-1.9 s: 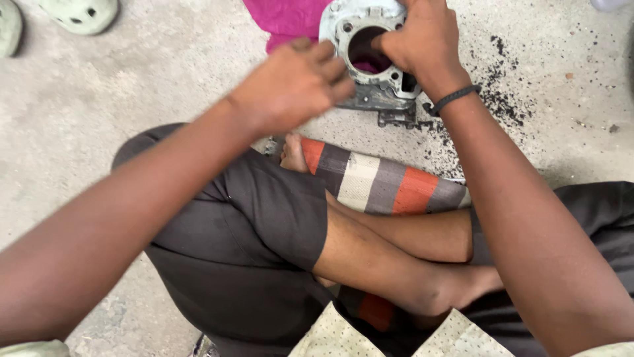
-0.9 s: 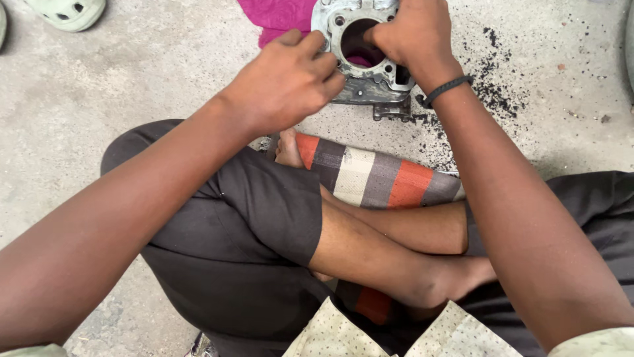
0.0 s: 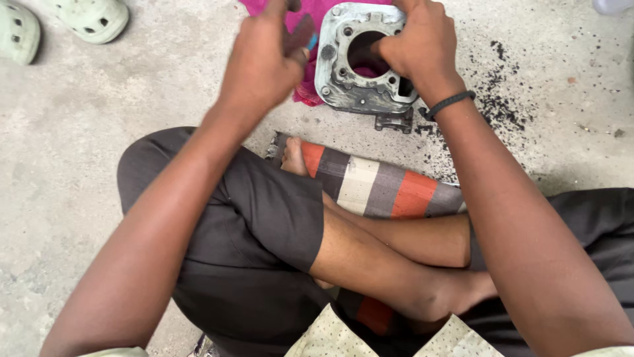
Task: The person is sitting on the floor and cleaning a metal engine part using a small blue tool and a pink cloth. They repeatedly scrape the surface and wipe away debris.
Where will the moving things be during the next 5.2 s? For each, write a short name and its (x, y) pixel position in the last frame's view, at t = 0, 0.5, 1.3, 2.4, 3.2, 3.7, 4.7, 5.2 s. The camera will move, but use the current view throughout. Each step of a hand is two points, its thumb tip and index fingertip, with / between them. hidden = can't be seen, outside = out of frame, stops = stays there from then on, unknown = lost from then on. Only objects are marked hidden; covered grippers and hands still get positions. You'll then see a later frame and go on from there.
small blue and brown scraping tool: (304, 40) (324, 65) (329, 75) (316, 61) (317, 68) (316, 73) (325, 59) (324, 73)
left hand: (298, 42)/(292, 8) (322, 79)/(316, 53) (332, 88)/(321, 64) (324, 68)/(308, 52) (318, 81)/(305, 62) (317, 84)/(307, 68) (323, 75)/(312, 54) (319, 86)/(314, 64)
right hand: (375, 48)/(388, 6) (374, 48)/(391, 9) (377, 47)/(393, 10) (393, 40)/(410, 2) (378, 41)/(399, 6) (376, 42)/(393, 4) (372, 41)/(389, 1) (377, 40)/outside

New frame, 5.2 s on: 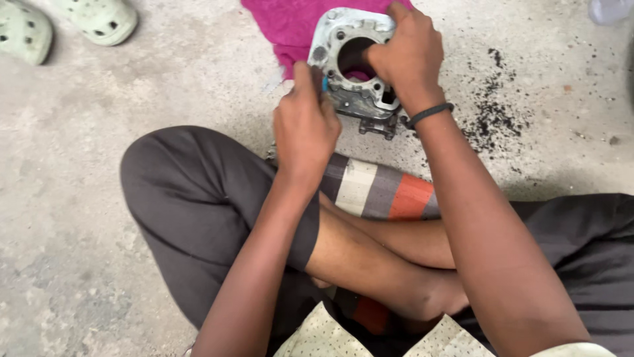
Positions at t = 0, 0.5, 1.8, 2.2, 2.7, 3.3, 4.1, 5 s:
small blue and brown scraping tool: (319, 80) (305, 62) (313, 55) (312, 63) (312, 63) (305, 76) (307, 84) (303, 75)
left hand: (314, 93)/(309, 72) (310, 70)/(303, 47) (316, 64)/(301, 47) (316, 72)/(301, 53) (314, 74)/(300, 58) (312, 89)/(302, 74) (313, 94)/(301, 78) (307, 82)/(293, 66)

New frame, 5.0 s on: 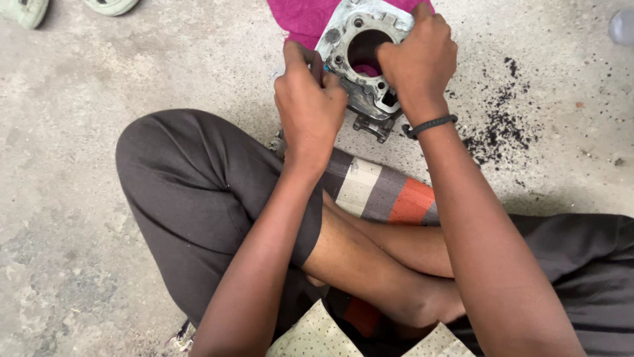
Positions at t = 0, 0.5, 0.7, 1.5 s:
small blue and brown scraping tool: (319, 66) (311, 60) (337, 92) (300, 55)
left hand: (322, 75)/(310, 56) (316, 70)/(307, 53) (333, 95)/(327, 77) (308, 56)/(299, 46)
right hand: (395, 45)/(413, 18) (391, 43)/(410, 15) (392, 47)/(411, 19) (381, 43)/(412, 8)

